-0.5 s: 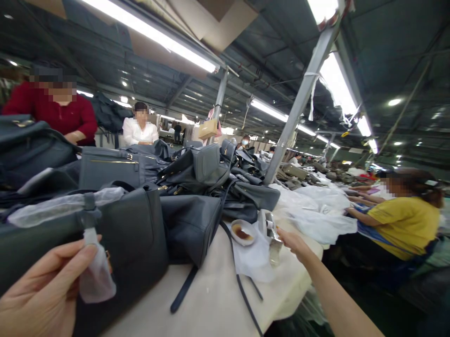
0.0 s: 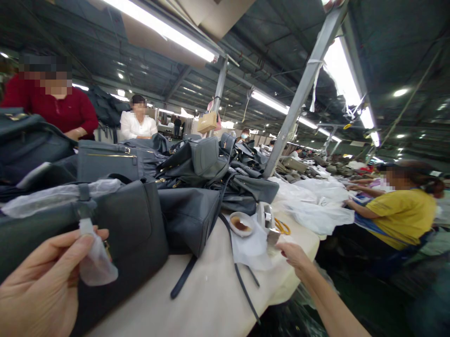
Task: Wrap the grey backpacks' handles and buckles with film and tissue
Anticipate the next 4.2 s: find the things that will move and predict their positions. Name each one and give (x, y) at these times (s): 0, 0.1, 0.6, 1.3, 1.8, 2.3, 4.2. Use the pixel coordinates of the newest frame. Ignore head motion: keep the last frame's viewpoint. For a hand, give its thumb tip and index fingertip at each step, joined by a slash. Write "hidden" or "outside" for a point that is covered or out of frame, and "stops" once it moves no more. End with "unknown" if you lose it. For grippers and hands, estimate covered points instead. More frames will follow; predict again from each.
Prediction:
grey backpack: (91, 248) (91, 248) (91, 248) (91, 248) (91, 248) (91, 248) (43, 92)
white tissue sheet: (96, 257) (94, 255) (82, 243) (77, 252) (68, 283) (64, 304) hidden
right hand: (274, 239)/(276, 244) (273, 248)/(278, 259) (70, 269)/(95, 276) (82, 252)/(92, 256) (67, 255)/(82, 234) (32, 284)/(54, 253) (133, 124)/(137, 127)

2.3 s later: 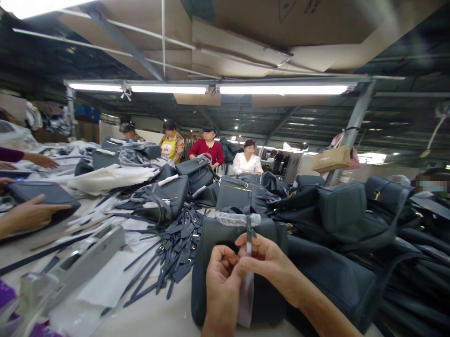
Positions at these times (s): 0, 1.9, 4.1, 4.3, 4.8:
grey backpack: (240, 270) (230, 151) (263, 296) (266, 296) (262, 292)
left hand: (246, 256)/(234, 263) (178, 273)/(176, 267) (226, 258)/(230, 281) (232, 249)/(229, 266) (247, 300)/(224, 286)
right hand: (239, 260)/(238, 246) (270, 166)/(272, 168) (295, 307)/(280, 308) (338, 283)/(280, 285) (271, 273)/(264, 271)

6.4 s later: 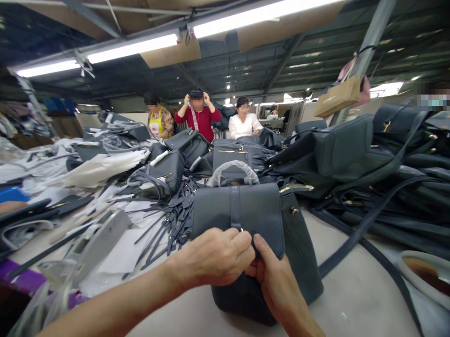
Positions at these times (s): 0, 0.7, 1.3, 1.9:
left hand: (247, 255)/(240, 260) (230, 306)/(237, 316) (234, 261)/(236, 266) (211, 272)/(209, 287)

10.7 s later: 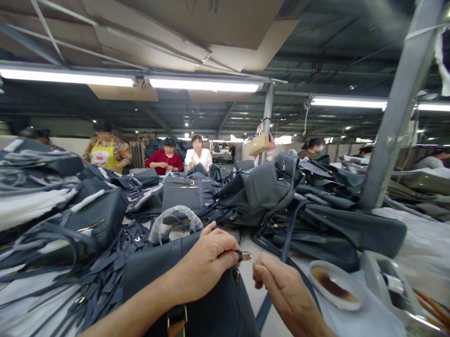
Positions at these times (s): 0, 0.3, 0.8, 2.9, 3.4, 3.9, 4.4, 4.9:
grey backpack: (188, 290) (186, 289) (185, 288) (172, 300) (176, 293) (176, 293) (177, 292) (176, 295)
left hand: (235, 254)/(238, 270) (235, 257)/(238, 274) (234, 260)/(236, 274) (217, 264)/(224, 272) (212, 264)/(222, 274) (214, 266)/(222, 279) (213, 265)/(221, 273) (213, 268)/(221, 282)
right hand: (254, 263)/(260, 286) (248, 256)/(245, 264) (244, 258)/(238, 266) (221, 264)/(224, 275) (227, 259)/(225, 255) (229, 254)/(233, 267) (229, 276)/(226, 287) (229, 259)/(232, 272)

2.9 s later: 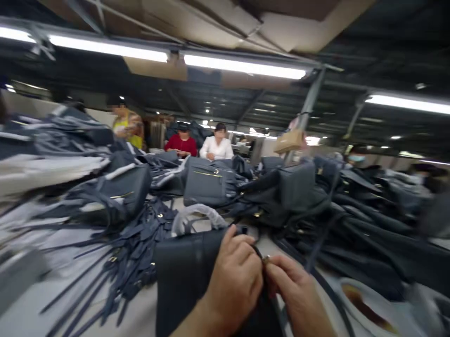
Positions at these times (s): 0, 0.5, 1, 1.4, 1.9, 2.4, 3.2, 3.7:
grey backpack: (210, 286) (216, 282) (216, 282) (217, 281) (215, 283) (219, 284) (214, 284) (219, 277)
left hand: (263, 264)/(270, 275) (263, 265)/(275, 279) (265, 268)/(275, 285) (264, 267)/(275, 279) (265, 270)/(275, 288) (266, 271)/(276, 287) (279, 286)/(291, 282) unknown
right hand: (264, 264)/(265, 276) (285, 265)/(279, 259) (285, 260)/(292, 276) (288, 286)/(284, 297) (283, 265)/(290, 282) (289, 288)/(287, 303) (292, 249)/(279, 240) (240, 263)/(236, 227)

